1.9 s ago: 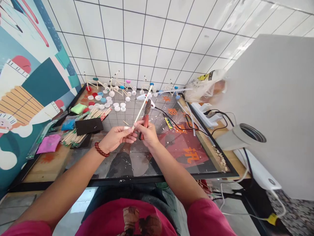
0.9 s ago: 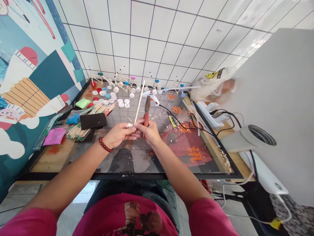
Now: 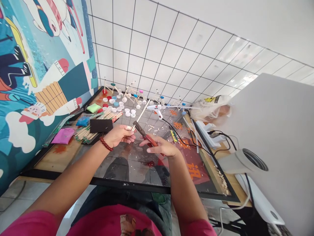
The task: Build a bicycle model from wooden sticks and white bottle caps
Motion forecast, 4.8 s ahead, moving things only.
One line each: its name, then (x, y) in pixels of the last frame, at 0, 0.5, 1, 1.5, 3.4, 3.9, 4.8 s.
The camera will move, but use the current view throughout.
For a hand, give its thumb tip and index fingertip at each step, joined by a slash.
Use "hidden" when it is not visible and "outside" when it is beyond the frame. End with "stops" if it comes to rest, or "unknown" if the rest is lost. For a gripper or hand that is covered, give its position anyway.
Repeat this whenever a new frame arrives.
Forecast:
red-handled pliers: (147, 137) (144, 140) (140, 130) (137, 129) hidden (138, 131) (158, 143)
long wooden stick: (141, 115) (147, 122) (146, 115) (144, 112) (142, 114) hidden hidden
left hand: (136, 133)/(135, 133) (136, 138)/(133, 141) (132, 129)/(131, 134) (134, 127)/(130, 130) (136, 126)/(132, 130) (134, 128)/(131, 132) (137, 128)/(136, 128)
right hand: (147, 152)/(141, 146) (146, 156)/(140, 151) (144, 141)/(142, 133) (139, 141)/(140, 133) unknown

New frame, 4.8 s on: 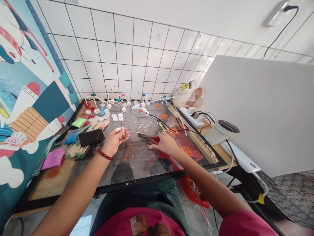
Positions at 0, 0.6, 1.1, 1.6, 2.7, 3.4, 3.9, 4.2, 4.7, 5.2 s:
long wooden stick: hidden hidden hidden (109, 100) (147, 135) (146, 133) (147, 134) (147, 132) (147, 133) (141, 128)
bunch of short wooden stick pieces: (123, 130) hidden hidden hidden (140, 139) (139, 139) (140, 140) (141, 141) (140, 141) (137, 138)
left hand: (126, 130)/(126, 131) (99, 103)/(93, 103) unknown
right hand: (150, 147)/(157, 140) (152, 145)/(157, 141) (153, 145)/(157, 141) (154, 144)/(160, 140) (147, 129)/(147, 135) (144, 134)/(143, 135) (141, 139)/(142, 142) (144, 134)/(141, 137) (141, 139)/(142, 141) (147, 141)/(150, 136)

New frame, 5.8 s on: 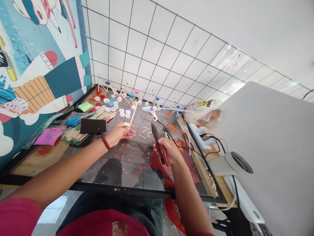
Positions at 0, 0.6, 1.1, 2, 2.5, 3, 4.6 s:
red-handled pliers: (159, 144) (150, 144) (158, 136) (145, 143) (143, 146) (143, 143) (139, 136)
long wooden stick: (133, 116) (133, 117) (136, 118) (140, 121) (144, 129) (145, 125) hidden
left hand: (131, 128)/(132, 128) (131, 128)/(133, 128) (134, 130)/(135, 130) (137, 133)/(134, 134) (138, 141)/(134, 142) (138, 136)/(135, 139) (129, 134)/(128, 134)
right hand: (157, 141)/(158, 144) (156, 146)/(155, 142) (155, 152)/(155, 138) (150, 163)/(139, 149) (149, 165)/(138, 149) (148, 159)/(141, 148) (140, 141)/(144, 138)

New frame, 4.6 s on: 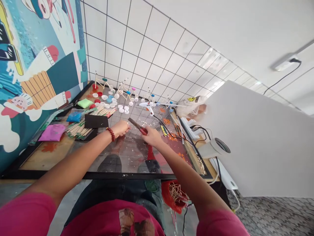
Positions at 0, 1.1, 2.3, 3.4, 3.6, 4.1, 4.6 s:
red-handled pliers: (140, 128) (150, 137) (157, 136) stops
bunch of short wooden stick pieces: hidden (134, 121) (139, 129) (143, 129) (143, 129) (143, 127) (141, 127)
left hand: (131, 127)/(130, 128) (136, 123)/(138, 123) (142, 130)/(142, 131) (146, 130)/(143, 132) (146, 128)/(143, 130) (146, 127)/(144, 127) (143, 129)/(143, 129)
right hand: (141, 134)/(143, 131) (146, 141)/(150, 139) (143, 127)/(141, 128) (146, 130)/(145, 133) (147, 129)/(145, 132) (147, 129)/(145, 132) (144, 128)/(142, 128)

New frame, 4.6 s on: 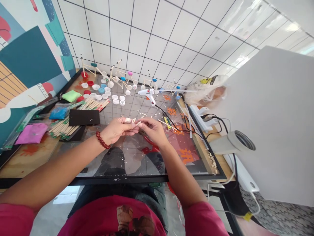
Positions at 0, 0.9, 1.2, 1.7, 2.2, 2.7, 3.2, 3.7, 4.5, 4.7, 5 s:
red-handled pliers: (149, 142) (149, 142) (149, 142) (149, 142) (149, 142) (149, 142) (149, 142) (145, 136) (142, 143) (143, 144) (151, 145)
bunch of short wooden stick pieces: (135, 123) (135, 124) (135, 127) (133, 129) (134, 128) (135, 126) (124, 113) (124, 114) (124, 115) (121, 114) (121, 113)
left hand: (138, 125)/(138, 124) (140, 124)/(138, 127) (141, 127)/(139, 129) (140, 128)/(136, 129) (142, 130)/(137, 130) (142, 128)/(139, 129) (128, 114)/(128, 113) (128, 115)/(128, 114) (129, 116)/(126, 114) (127, 114)/(124, 113) (127, 114)/(124, 113)
right hand: (138, 124)/(137, 123) (131, 132)/(133, 118) (134, 131)/(133, 122) (132, 134)/(130, 123) (131, 136)/(132, 121) (132, 133)/(133, 123) (147, 119)/(145, 120) (148, 144)/(152, 133) (150, 144)/(156, 145) (149, 147)/(153, 142) (157, 146)/(157, 143)

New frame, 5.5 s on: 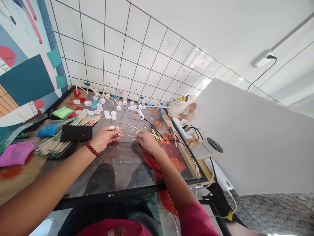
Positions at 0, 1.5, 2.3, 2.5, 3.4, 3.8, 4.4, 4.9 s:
bunch of short wooden stick pieces: (118, 130) (125, 139) (126, 136) (125, 136) (128, 145) (128, 143) (130, 142) (124, 133)
short wooden stick piece: (134, 140) (126, 140) (127, 141) (131, 138) (130, 145) (129, 143) (131, 142) (125, 133)
left hand: (122, 130)/(121, 129) (132, 140)/(127, 140) (131, 137)/(127, 137) (131, 137)/(127, 137) (134, 148)/(131, 147) (135, 144)/(129, 143) (136, 144)/(133, 144) (129, 136)/(125, 136)
right hand: (140, 138)/(136, 139) (123, 146)/(123, 133) (126, 143)/(127, 143) (132, 140)/(130, 141) (132, 143)/(131, 144) (126, 150)/(130, 132) (133, 140)/(130, 139) (151, 165)/(152, 167)

